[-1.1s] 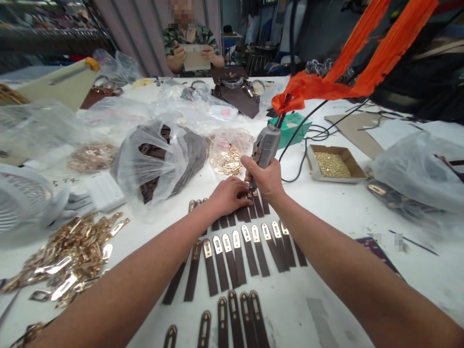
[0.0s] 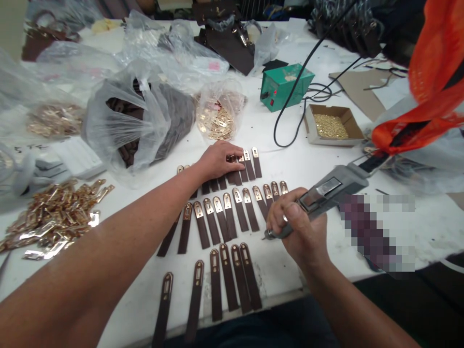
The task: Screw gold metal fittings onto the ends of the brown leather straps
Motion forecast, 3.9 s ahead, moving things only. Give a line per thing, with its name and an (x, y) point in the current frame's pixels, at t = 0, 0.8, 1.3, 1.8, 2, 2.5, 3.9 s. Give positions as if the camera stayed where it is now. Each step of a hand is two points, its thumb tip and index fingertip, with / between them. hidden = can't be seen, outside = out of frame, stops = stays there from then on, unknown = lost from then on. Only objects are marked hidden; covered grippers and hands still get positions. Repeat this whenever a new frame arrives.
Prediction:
grey electric screwdriver: (320, 197) (296, 189) (274, 186) (316, 104) (288, 94) (276, 96) (277, 95)
right hand: (283, 204)/(284, 213) (257, 205)/(271, 217) (239, 205)/(260, 217) (274, 108)/(280, 133) (258, 88)/(265, 110) (249, 91)/(255, 113) (247, 95)/(254, 117)

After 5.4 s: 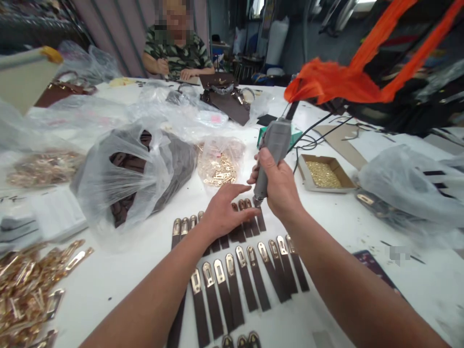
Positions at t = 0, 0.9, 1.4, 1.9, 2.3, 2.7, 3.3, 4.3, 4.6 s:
grey electric screwdriver: (271, 157) (238, 169) (244, 171) (247, 167) (248, 172) (250, 171) (272, 172) (312, 233) (316, 234)
left hand: (258, 211)/(252, 190) (246, 191)/(244, 192) (250, 196)/(247, 198) (253, 197)/(248, 200) (254, 199)/(249, 201) (255, 199)/(250, 200) (263, 214)/(259, 203) (256, 224)/(256, 210) (256, 225)/(256, 210)
right hand: (260, 150)/(255, 163) (311, 176)/(313, 176) unknown

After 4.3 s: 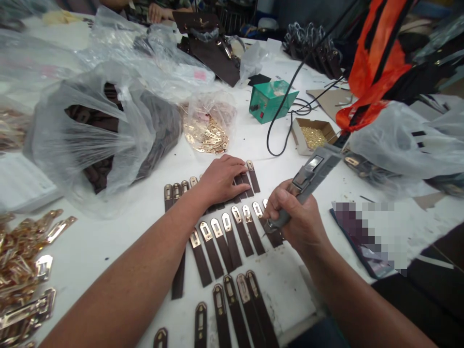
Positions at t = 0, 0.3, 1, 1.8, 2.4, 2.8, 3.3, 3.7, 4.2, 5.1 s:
grey electric screwdriver: (306, 181) (310, 181) (284, 112) (280, 114) (278, 115) (271, 119) (278, 120) (294, 107) (366, 180) (297, 194)
left hand: (248, 187)/(247, 174) (248, 187)/(248, 174) (247, 190)/(243, 171) (247, 188)/(250, 171) (247, 187)/(251, 172) (247, 187)/(250, 170) (247, 186)/(251, 170) (247, 186)/(251, 171) (242, 159)/(242, 157) (129, 283)/(130, 258)
right hand: (276, 190)/(280, 202) (278, 188)/(283, 200) (253, 113)/(260, 129) (252, 116)/(260, 126) (248, 119)/(255, 131) (242, 131)/(251, 144) (248, 131)/(256, 142) (260, 116)/(261, 131) (319, 187)/(312, 196) (260, 201)/(265, 208)

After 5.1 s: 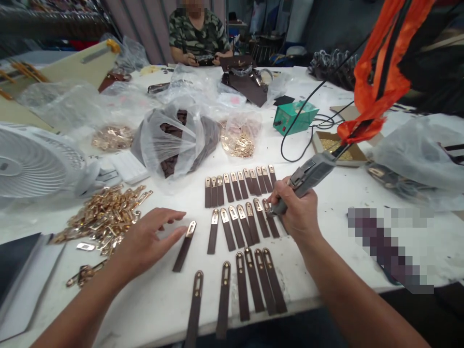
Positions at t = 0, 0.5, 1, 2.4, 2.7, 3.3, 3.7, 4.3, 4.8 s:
grey electric screwdriver: (304, 180) (303, 179) (308, 176) (255, 173) (254, 174) (248, 174) (236, 176) (228, 185) (222, 185)
brown leather strap with gold fitting: (185, 246) (186, 247) (186, 227) hidden hidden hidden hidden hidden hidden
left hand: (187, 228)/(186, 216) (195, 240)/(194, 224) (195, 218)/(197, 213) (223, 225)/(221, 228) (223, 225)/(220, 229) (216, 234)/(220, 218) (219, 235)/(218, 223) (219, 234)/(219, 223) (218, 231)/(216, 222)
right hand: (276, 182)/(281, 191) (275, 181)/(280, 192) (277, 180)/(283, 190) (227, 175)/(238, 191) (226, 176)/(237, 194) (220, 177)/(231, 192) (206, 181)/(218, 196) (196, 199)/(209, 204) (187, 206)/(205, 210)

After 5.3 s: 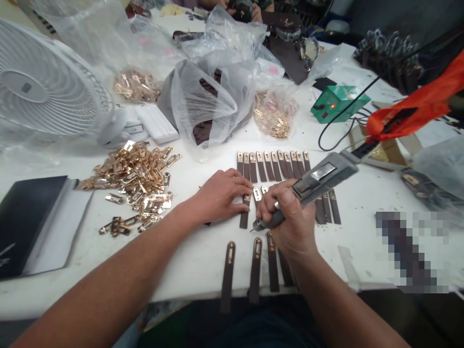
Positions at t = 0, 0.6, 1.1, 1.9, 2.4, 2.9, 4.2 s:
grey electric screwdriver: (310, 187) (305, 187) (308, 184) (343, 176) (349, 176) (359, 176) (318, 153)
left hand: (251, 209)/(255, 198) (251, 211)/(252, 199) (250, 210)/(253, 199) (262, 217)/(254, 213) (263, 214)/(257, 213) (265, 214)/(257, 213) (261, 210)/(260, 195)
right hand: (282, 188)/(279, 199) (270, 192)/(271, 198) (272, 189)/(272, 197) (300, 176)/(294, 186) (307, 174)/(298, 187) (319, 173)/(305, 190) (281, 157)/(281, 170)

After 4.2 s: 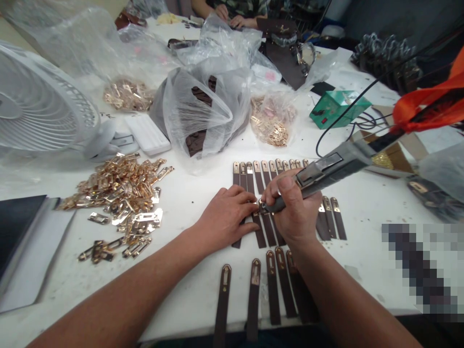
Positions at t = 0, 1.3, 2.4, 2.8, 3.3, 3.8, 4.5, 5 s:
grey electric screwdriver: (320, 173) (298, 174) (301, 172) (429, 188) (369, 175) (337, 173) (373, 190) (355, 207)
left hand: (260, 228)/(259, 211) (260, 225)/(255, 213) (258, 227)/(255, 212) (260, 225)/(260, 209) (271, 222)/(267, 208) (269, 220)/(269, 206) (272, 220)/(268, 210) (271, 221)/(268, 211)
right hand: (279, 177)/(280, 189) (253, 193)/(261, 198) (260, 192)/(263, 194) (371, 200)/(346, 199) (325, 177)/(316, 189) (293, 178)/(292, 187) (323, 197)/(317, 200) (308, 208)/(309, 213)

